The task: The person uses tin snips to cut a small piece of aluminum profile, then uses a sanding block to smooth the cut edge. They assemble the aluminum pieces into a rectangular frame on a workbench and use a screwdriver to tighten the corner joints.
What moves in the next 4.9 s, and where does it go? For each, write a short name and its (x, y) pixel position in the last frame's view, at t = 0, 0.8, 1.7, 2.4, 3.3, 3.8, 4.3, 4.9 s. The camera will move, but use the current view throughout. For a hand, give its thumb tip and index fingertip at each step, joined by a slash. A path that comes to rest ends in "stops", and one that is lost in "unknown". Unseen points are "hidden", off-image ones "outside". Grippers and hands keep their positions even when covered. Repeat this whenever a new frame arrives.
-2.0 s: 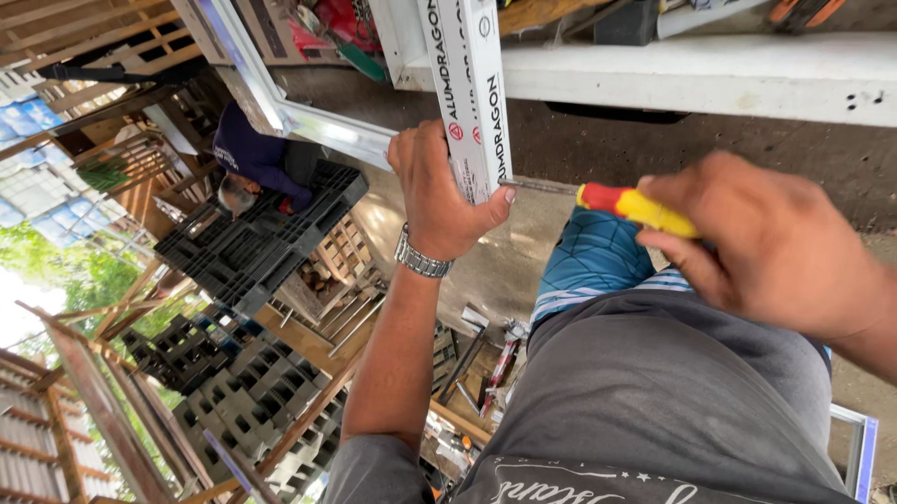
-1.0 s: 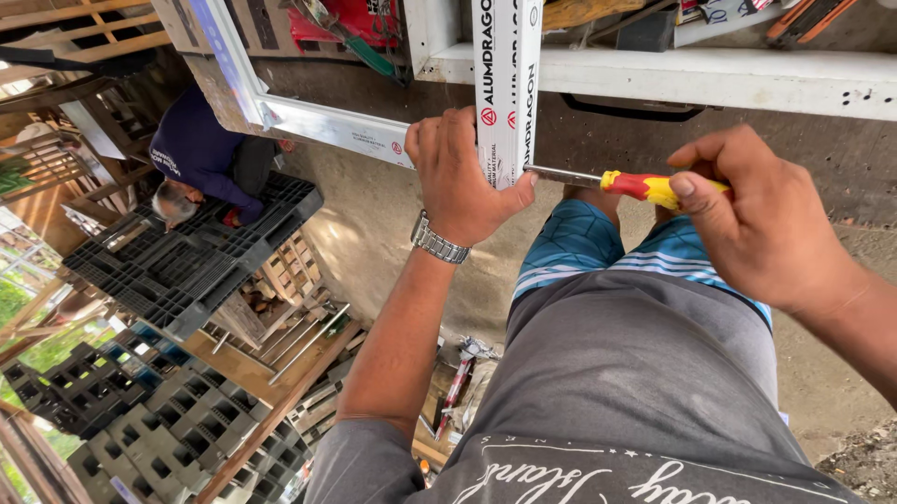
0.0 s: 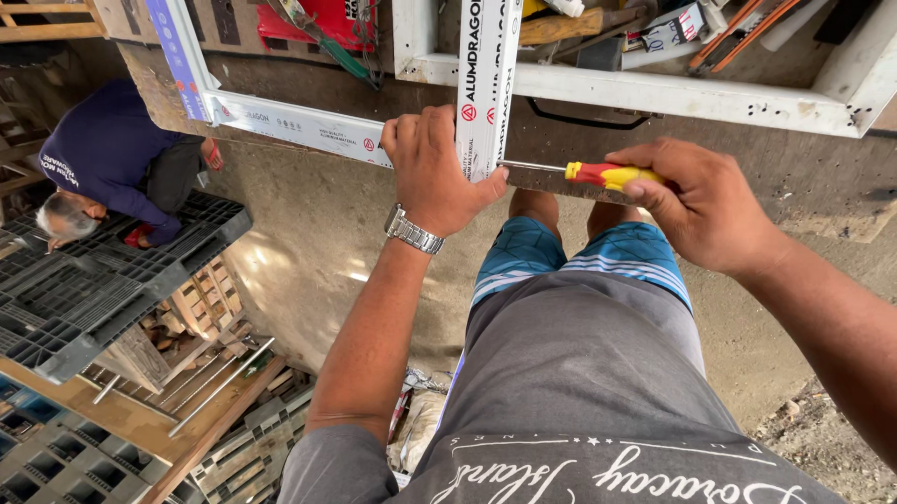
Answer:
left hand: (502, 174)/(460, 114) (503, 173)/(460, 114) (502, 173)/(457, 115) (500, 173)/(457, 118) (467, 187)/(455, 128) (474, 186)/(459, 131) stops
right hand: (628, 189)/(621, 158) (638, 167)/(644, 155) (627, 186)/(633, 162) (625, 181)/(628, 161) (624, 189)/(634, 160) (637, 177)/(627, 163) (642, 173)/(644, 154) (650, 167)/(655, 150)

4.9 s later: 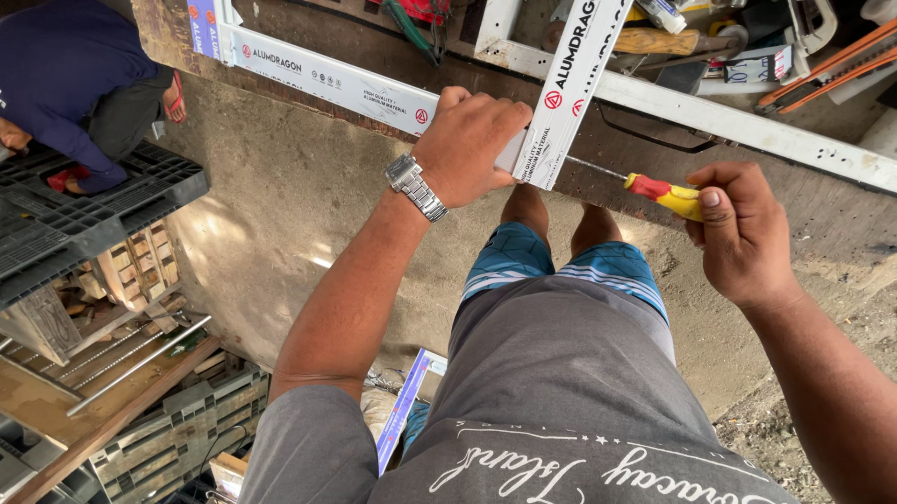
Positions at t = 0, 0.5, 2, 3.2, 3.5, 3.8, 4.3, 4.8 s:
white ALUMDRAGON aluminum frame: (563, 101) (564, 102) (557, 103) (556, 106) (559, 111) (564, 111) (558, 117) (556, 120)
left hand: (521, 182)/(526, 119) (521, 186)/(531, 120) (515, 183)/(519, 129) (525, 195)/(520, 127) (508, 182)/(520, 124) (507, 182)/(522, 124) (511, 185)/(509, 133) (511, 195)/(509, 134)
right hand: (698, 197)/(702, 183) (693, 203)/(703, 184) (679, 205)/(686, 179) (677, 219)/(685, 182) (677, 223)/(684, 194) (686, 209)/(676, 191) (675, 216)/(670, 198) (681, 208)/(682, 195)

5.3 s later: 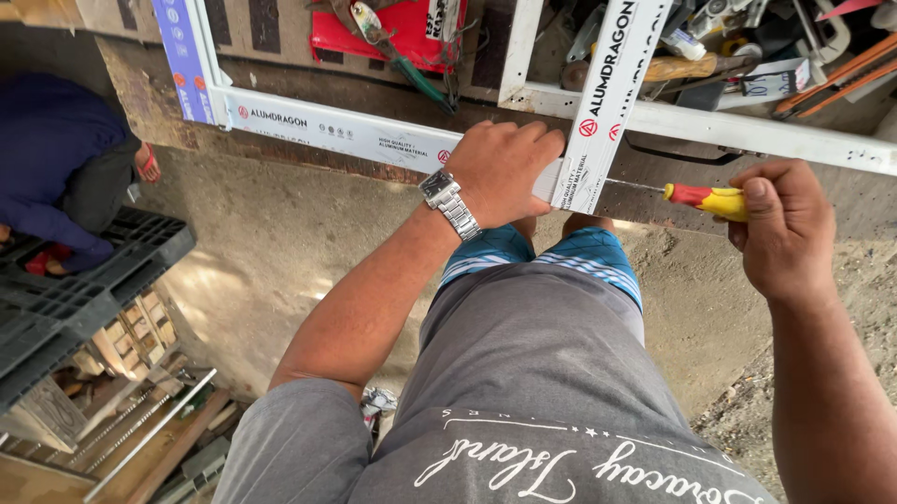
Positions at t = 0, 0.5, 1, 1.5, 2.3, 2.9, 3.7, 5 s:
red and yellow screwdriver: (690, 196) (681, 200) (667, 203) (694, 194) (816, 84) stops
white ALUMDRAGON aluminum frame: (597, 127) (586, 130) (589, 130) (602, 124) (607, 150) (618, 158) (618, 160) (640, 154)
left hand: (550, 207)/(546, 155) (540, 213)/(534, 164) (614, 210)/(561, 101) (608, 172)/(576, 96) (557, 203)/(563, 191) (550, 204)/(556, 192) (531, 203)/(532, 201) (564, 195)/(533, 147)
right hand: (752, 187)/(746, 190) (719, 212)/(710, 201) (702, 209)/(693, 201) (739, 225)/(729, 194) (588, 208)/(583, 188) (599, 217)/(596, 190) (594, 219)/(593, 189) (621, 218)/(611, 183)

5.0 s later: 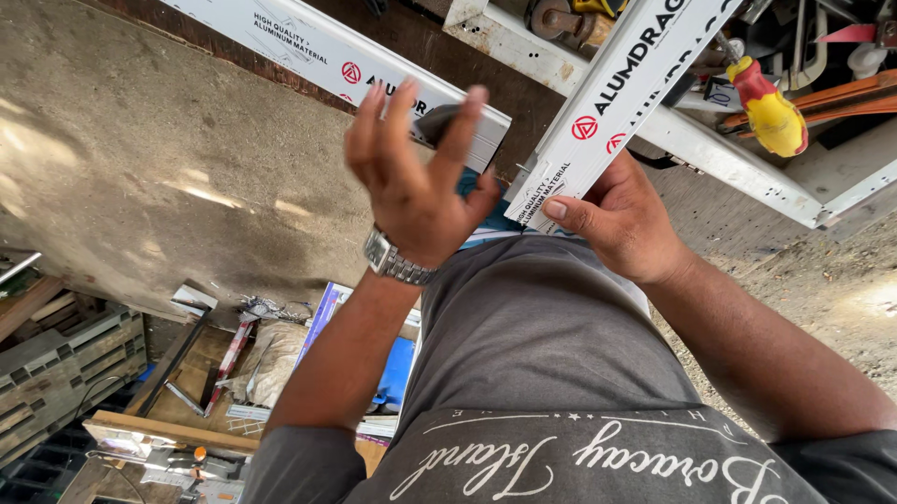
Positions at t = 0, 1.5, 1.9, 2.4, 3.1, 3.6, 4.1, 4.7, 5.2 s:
white ALUMDRAGON aluminum frame: (593, 132) (582, 115) (587, 117) (579, 123) (577, 133) (574, 129) (568, 123) stops
left hand: (498, 162)/(473, 90) (480, 165)/(522, 110) (487, 167)/(519, 121) (480, 174)/(504, 125) (504, 161)/(513, 124) (498, 212)/(509, 120) (500, 197)/(507, 122) (488, 192)/(508, 125) (547, 239)/(495, 115)
right hand: (554, 203)/(551, 159) (549, 187)/(553, 137) (550, 186)/(550, 144) (541, 191)/(542, 156) (537, 186)/(531, 162) (529, 178)/(538, 159) (518, 178)/(530, 150) (559, 195)/(587, 168) (779, 150)/(818, 119)

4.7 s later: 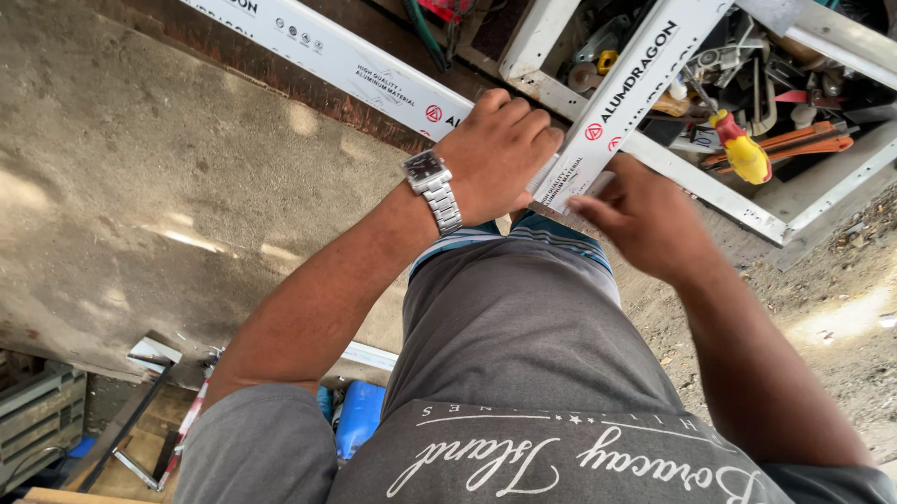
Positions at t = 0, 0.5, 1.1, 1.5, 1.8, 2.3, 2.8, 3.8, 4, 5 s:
red and yellow screwdriver: (730, 133) (726, 133) (676, 210) (667, 208) (661, 197) (653, 198) (635, 192) (655, 201) (636, 195) (641, 206)
white ALUMDRAGON aluminum frame: (601, 134) (604, 132) (580, 101) (579, 96) (569, 97) (581, 105) (584, 107) stops
left hand: (527, 193)/(551, 135) (583, 227)/(541, 127) (573, 174)/(539, 112) (568, 173)/(540, 108) (557, 171)/(538, 112) (566, 178)/(550, 112) (568, 182)/(554, 117) (569, 180)/(557, 114) (574, 181)/(556, 120) (571, 182)/(556, 123)
right hand: (589, 193)/(607, 174) (740, 164)/(765, 141) (721, 243)/(722, 212) (709, 240)/(710, 209) (708, 231)/(709, 201) (696, 229)/(692, 195) (697, 203)/(686, 196) (715, 230)/(708, 209) (699, 201)/(676, 201) (685, 240)/(682, 207)

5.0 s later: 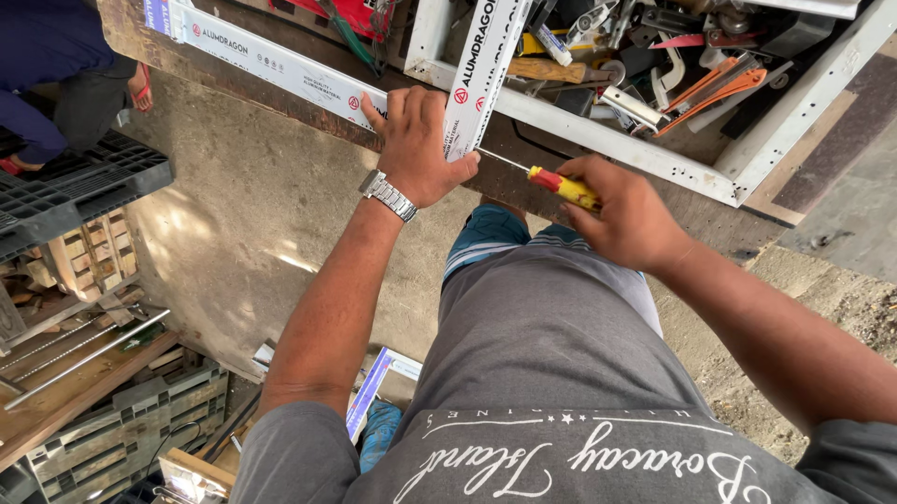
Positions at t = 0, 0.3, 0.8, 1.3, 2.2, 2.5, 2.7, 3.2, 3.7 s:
red and yellow screwdriver: (548, 181) (549, 181) (549, 180) (549, 172) (510, 186) (527, 187) (534, 190) (521, 190) (525, 177)
white ALUMDRAGON aluminum frame: (468, 98) (470, 100) (469, 103) (469, 102) (456, 111) (445, 104) (448, 106) (445, 104) (439, 95)
left hand: (472, 164)/(443, 113) (475, 165)/(445, 110) (472, 167)/(446, 113) (472, 169)/(443, 115) (395, 144)/(408, 122) (386, 129)/(393, 114) (390, 136)/(398, 116) (389, 129)/(397, 112) (382, 124)/(391, 105)
right hand: (565, 208)/(567, 175) (561, 196)/(565, 171) (564, 187)/(552, 161) (563, 195)/(556, 169) (535, 200)/(511, 176) (531, 198)/(524, 185) (541, 209)/(546, 184) (531, 199)/(531, 176) (541, 189)/(541, 160)

